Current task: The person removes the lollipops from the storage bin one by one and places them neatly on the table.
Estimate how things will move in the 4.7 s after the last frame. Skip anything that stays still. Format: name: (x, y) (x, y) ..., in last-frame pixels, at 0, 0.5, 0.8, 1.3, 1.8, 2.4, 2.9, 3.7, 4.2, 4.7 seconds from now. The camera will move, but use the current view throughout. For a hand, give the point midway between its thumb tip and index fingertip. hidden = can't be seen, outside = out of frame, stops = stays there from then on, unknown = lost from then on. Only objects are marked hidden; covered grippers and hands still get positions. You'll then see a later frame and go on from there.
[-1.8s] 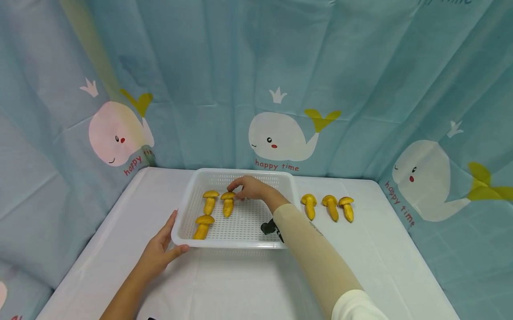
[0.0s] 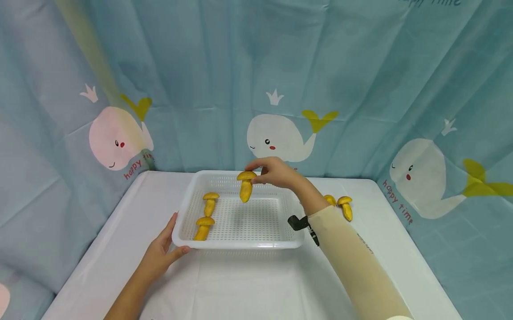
yellow mushroom-shaped toy: (246, 186) (277, 188) (295, 195) (317, 212) (322, 225) (321, 233) stops
right hand: (243, 177) (275, 180) (294, 186) (317, 204) (321, 217) (317, 225) (315, 228) (319, 226) (318, 202) (293, 179)

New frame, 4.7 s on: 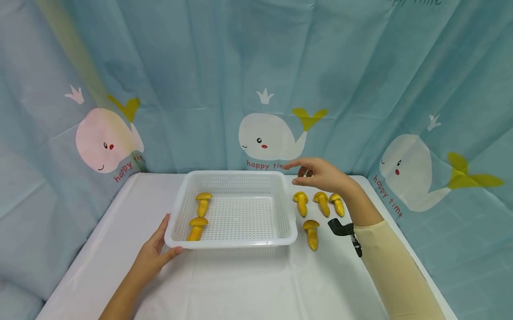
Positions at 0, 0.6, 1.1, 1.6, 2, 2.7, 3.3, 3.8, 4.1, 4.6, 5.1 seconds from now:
yellow mushroom-shaped toy: (197, 229) (197, 229) (197, 229) (197, 229) (197, 229) (195, 228) (195, 225) (206, 206) (223, 199) (260, 190) (299, 198)
right hand: (284, 177) (239, 171) (204, 186) (195, 203) (194, 212) (191, 224) (189, 220) (202, 198) (219, 190) (258, 183) (300, 192)

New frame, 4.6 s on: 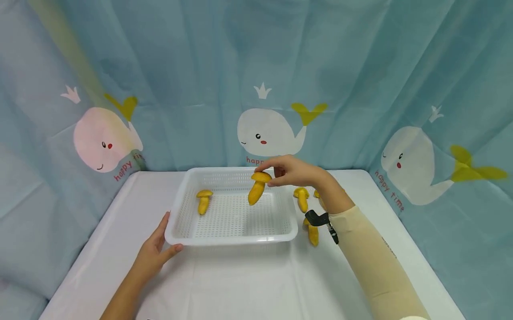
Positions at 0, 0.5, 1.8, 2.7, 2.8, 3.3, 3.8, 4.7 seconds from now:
yellow mushroom-shaped toy: (258, 188) (298, 195) (334, 225) stops
right hand: (256, 180) (299, 189) (331, 217) (331, 220) (331, 220) (333, 213) (327, 190) (264, 150)

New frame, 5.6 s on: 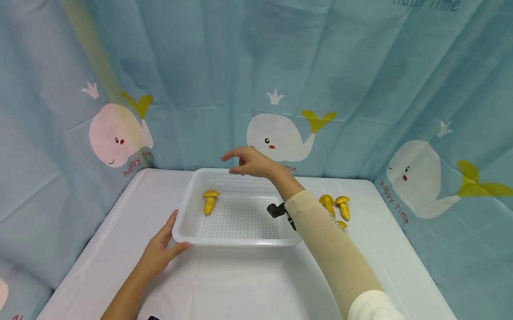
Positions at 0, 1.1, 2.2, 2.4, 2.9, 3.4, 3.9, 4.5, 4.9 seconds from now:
yellow mushroom-shaped toy: (210, 202) (210, 202) (210, 203) (210, 204) (210, 197) (212, 191) (226, 193) (256, 193) (279, 194)
right hand: (220, 167) (205, 193) (205, 197) (205, 197) (204, 191) (206, 183) (220, 184) (252, 184) (276, 185)

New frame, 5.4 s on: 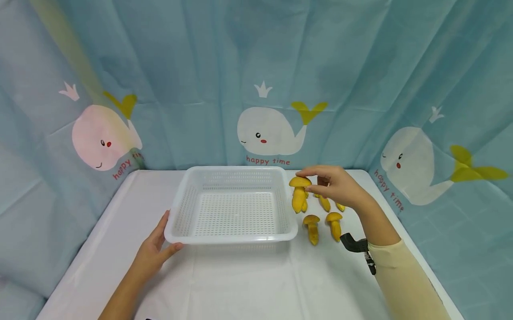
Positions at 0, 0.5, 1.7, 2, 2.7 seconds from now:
yellow mushroom-shaped toy: (299, 194) (325, 202) (355, 221) (355, 223) (353, 225)
right hand: (299, 184) (327, 194) (352, 213) (352, 215) (349, 217)

